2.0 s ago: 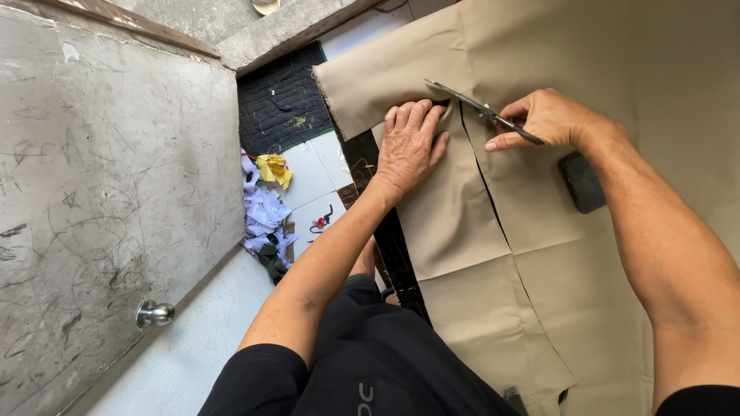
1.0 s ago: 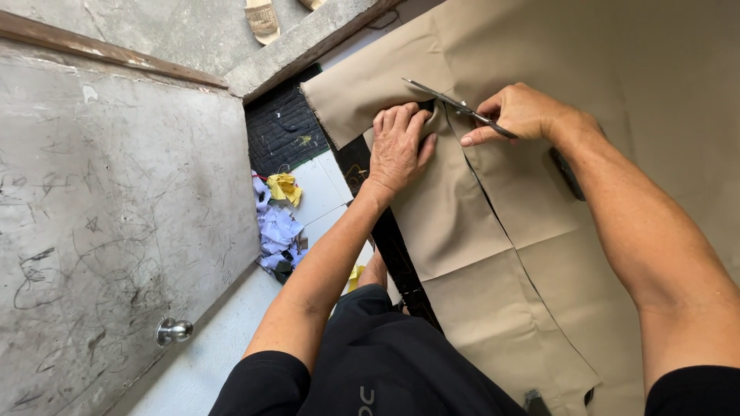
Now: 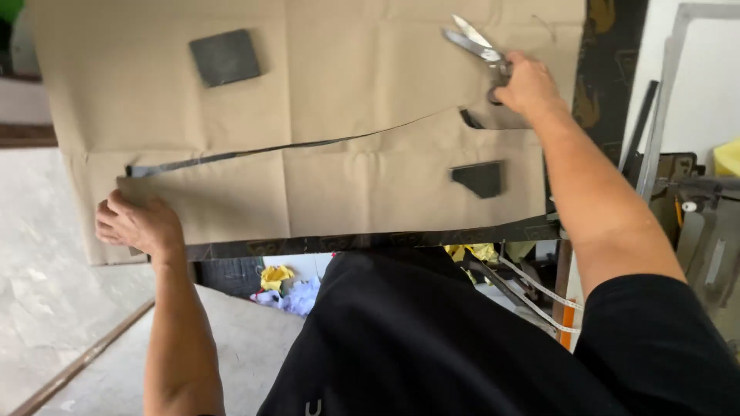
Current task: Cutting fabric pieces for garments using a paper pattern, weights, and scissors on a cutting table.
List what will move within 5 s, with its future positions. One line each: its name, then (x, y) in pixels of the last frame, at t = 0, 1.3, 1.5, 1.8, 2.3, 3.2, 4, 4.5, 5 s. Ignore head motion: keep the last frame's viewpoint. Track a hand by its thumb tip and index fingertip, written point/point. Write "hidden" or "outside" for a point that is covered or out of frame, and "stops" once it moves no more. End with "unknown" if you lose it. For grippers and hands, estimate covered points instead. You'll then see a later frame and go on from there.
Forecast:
metal tailor's scissors: (488, 54) (499, 68) stops
yellow paper pattern: (727, 158) (727, 158) (727, 158) (727, 158) outside outside outside outside outside
beige cut trouser panel: (347, 187) (377, 187) stops
right hand: (495, 95)/(506, 60) (565, 350)/(547, 352) (568, 362)/(555, 362) (647, 353)/(638, 355) outside outside outside/(721, 226) outside/(714, 224) (739, 190)/outside

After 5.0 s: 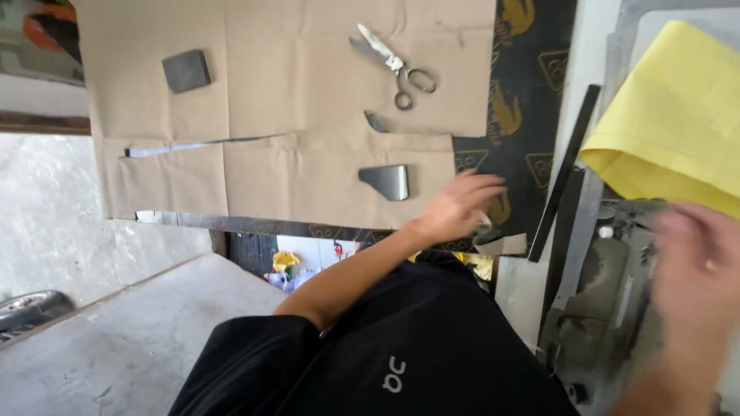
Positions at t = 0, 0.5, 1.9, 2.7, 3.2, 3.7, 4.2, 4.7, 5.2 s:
angular dark weight: (386, 181) (379, 178) (475, 181) stops
yellow pencil: hidden hidden (586, 247) (339, 223) (345, 222) hidden hidden hidden hidden
left hand: (486, 205)/(504, 188) (311, 207)/(312, 191) (303, 209)/(306, 194) (323, 214)/(339, 194) (322, 214)/(338, 193) (345, 229)/(348, 210) (372, 222)/(368, 221) (374, 227)/(372, 215) (376, 222)/(375, 216)
right hand: (594, 202)/(613, 194) (377, 200)/(388, 166) (565, 254)/(567, 254) (335, 214)/(333, 210) (339, 214)/(337, 210) (368, 336)/(374, 340) (383, 258)/(384, 248) (380, 227)/(378, 222) (377, 229)/(381, 220)

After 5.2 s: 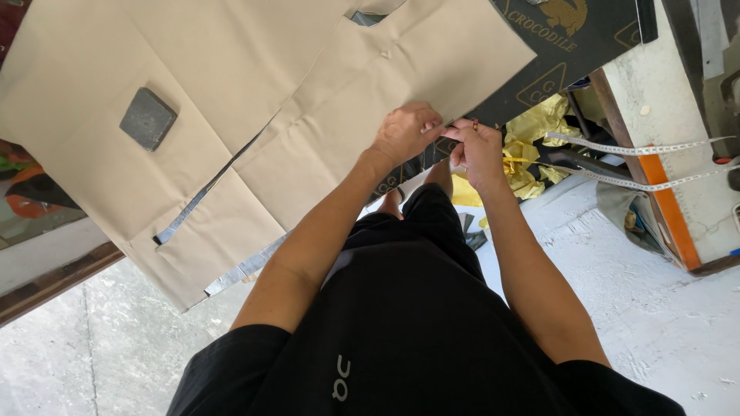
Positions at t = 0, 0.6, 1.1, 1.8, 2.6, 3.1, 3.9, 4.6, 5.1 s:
yellow pencil: hidden hidden (462, 138) (401, 146) (493, 181) (513, 142) (471, 50) stops
beige cut trouser panel: (341, 133) (341, 134) (300, 148) (289, 154) (297, 156) (284, 160) (286, 162) (283, 169) (280, 169)
left hand: (444, 129)/(438, 124) (440, 128)/(440, 125) (308, 83)/(307, 74) (389, 169)/(388, 115) (291, 149)/(275, 129) (313, 191)/(300, 174) (348, 162)/(336, 145) (371, 168)/(353, 111) (372, 168)/(353, 111)
right hand: (453, 132)/(449, 122) (456, 132)/(450, 123) (482, 127)/(455, 134) (398, 144)/(389, 143) (501, 172)/(492, 173) (507, 143)/(509, 133) (641, 108)/(646, 107) (374, 147)/(380, 149) (376, 135)/(379, 141)

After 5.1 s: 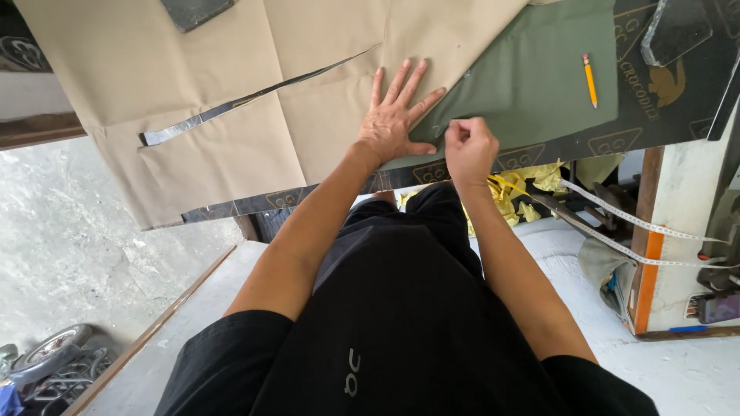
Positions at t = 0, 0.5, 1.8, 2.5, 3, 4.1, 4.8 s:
beige cut trouser panel: (335, 116) (335, 107) (383, 108) (330, 134) (395, 106) (443, 108) outside
green cut trouser panel: (532, 81) (532, 81) (532, 81) (532, 81) (532, 81) (532, 81) (357, 104)
left hand: (434, 154)/(443, 88) (414, 38)/outside (538, 142)/(544, 127) (110, 188)/(118, 185) (456, 163)/(450, 114) (432, 97)/(420, 62) (227, 180)/(203, 201)
right hand: (454, 122)/(455, 130) (707, 161)/(706, 160) (593, 61)/(606, 60) (559, 111)/(572, 83) (517, 99)/(511, 91) (508, 99)/(508, 101) (611, 22)/(626, 10)

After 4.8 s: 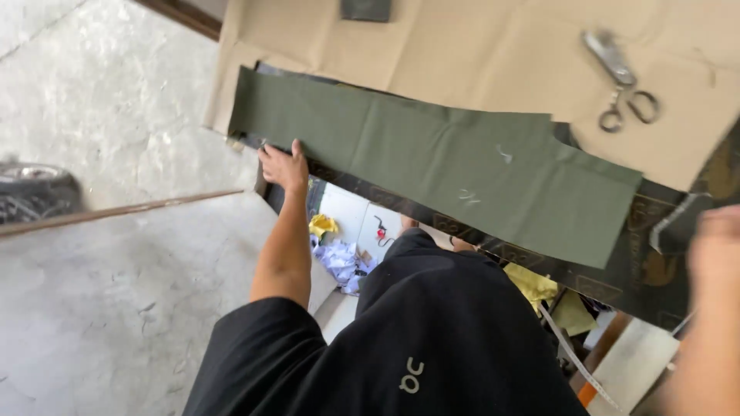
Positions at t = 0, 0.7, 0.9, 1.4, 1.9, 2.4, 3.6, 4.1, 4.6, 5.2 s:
metal tailor's scissors: (622, 81) (622, 81) (622, 81) (622, 81) (622, 81) (622, 81) (622, 81) (622, 81) (622, 81) outside
square dark weight: (367, 9) (367, 9) (367, 9) (367, 9) (367, 9) (367, 9) (367, 9) (367, 9) (367, 9) (465, 21)
beige cut trouser panel: (620, 176) outside outside outside outside outside outside outside outside outside
green cut trouser panel: (434, 156) (459, 176) (470, 187) (486, 191) (530, 204) (533, 206) outside outside stops
left hand: (297, 146)/(268, 149) (439, 192)/(437, 161) (493, 250)/(502, 218) (422, 165)/(413, 138) (522, 199)/(512, 183) (547, 213)/(554, 182) (474, 216)/(469, 203) (454, 190)/(454, 180) (368, 43)/(330, 25) (467, 45)/(462, 3)
right hand: (648, 217)/(663, 215) (572, 209)/(550, 199) (575, 214)/(554, 215) (565, 225)/(582, 234) (572, 212)/(547, 205) (588, 237)/(630, 232) outside unknown

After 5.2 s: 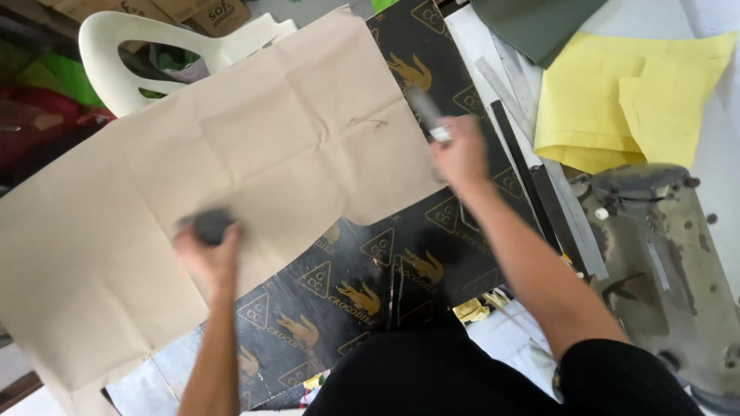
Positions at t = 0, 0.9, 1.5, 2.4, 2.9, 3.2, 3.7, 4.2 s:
metal tailor's scissors: (435, 125) (559, 122) stops
square dark weight: (210, 225) (511, 76) (511, 76) (511, 76) (511, 76) (511, 76) hidden hidden
angular dark weight: (472, 215) (540, 151) hidden hidden (536, 157) stops
large layered beige and green fabric: (231, 191) (242, 177) (217, 199) (254, 156) (252, 206) (254, 230) (268, 226) (220, 263)
left hand: (233, 228)/(195, 220) (408, 201)/(390, 176) (337, 197)/(333, 188) unknown
right hand: (438, 143)/(441, 124) (517, 164)/(536, 143) (390, 174)/(394, 182) (302, 229)/(301, 227) (437, 233)/(447, 233) (434, 278)/(442, 258) (500, 257)/(518, 247) (447, 288)/(453, 277)

